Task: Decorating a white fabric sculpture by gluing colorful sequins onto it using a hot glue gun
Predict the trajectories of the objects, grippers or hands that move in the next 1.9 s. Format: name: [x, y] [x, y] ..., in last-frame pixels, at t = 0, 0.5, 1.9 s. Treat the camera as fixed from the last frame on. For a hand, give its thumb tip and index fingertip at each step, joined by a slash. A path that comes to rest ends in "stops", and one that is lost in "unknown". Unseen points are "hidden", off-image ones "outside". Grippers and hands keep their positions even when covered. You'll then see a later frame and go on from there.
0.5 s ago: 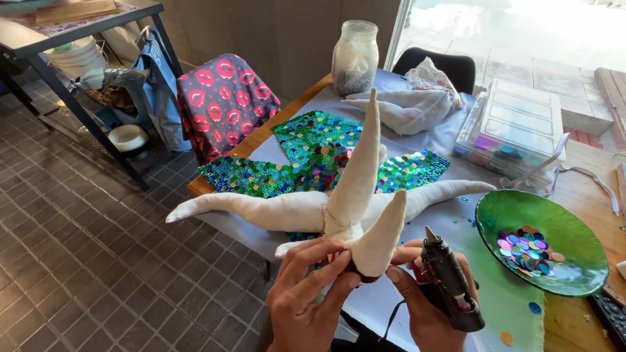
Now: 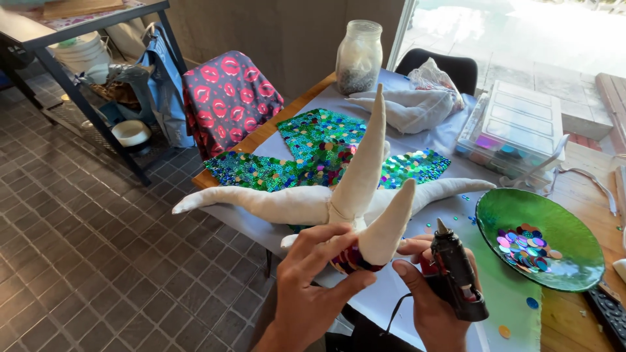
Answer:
black hot glue gun: [456, 274] [503, 293] [541, 318]
left hand: [373, 271]/[354, 237] [330, 267]/[324, 250] [432, 266]/[446, 256]
right hand: [398, 264]/[431, 259] [450, 271]/[451, 271] [514, 314]/[515, 305]

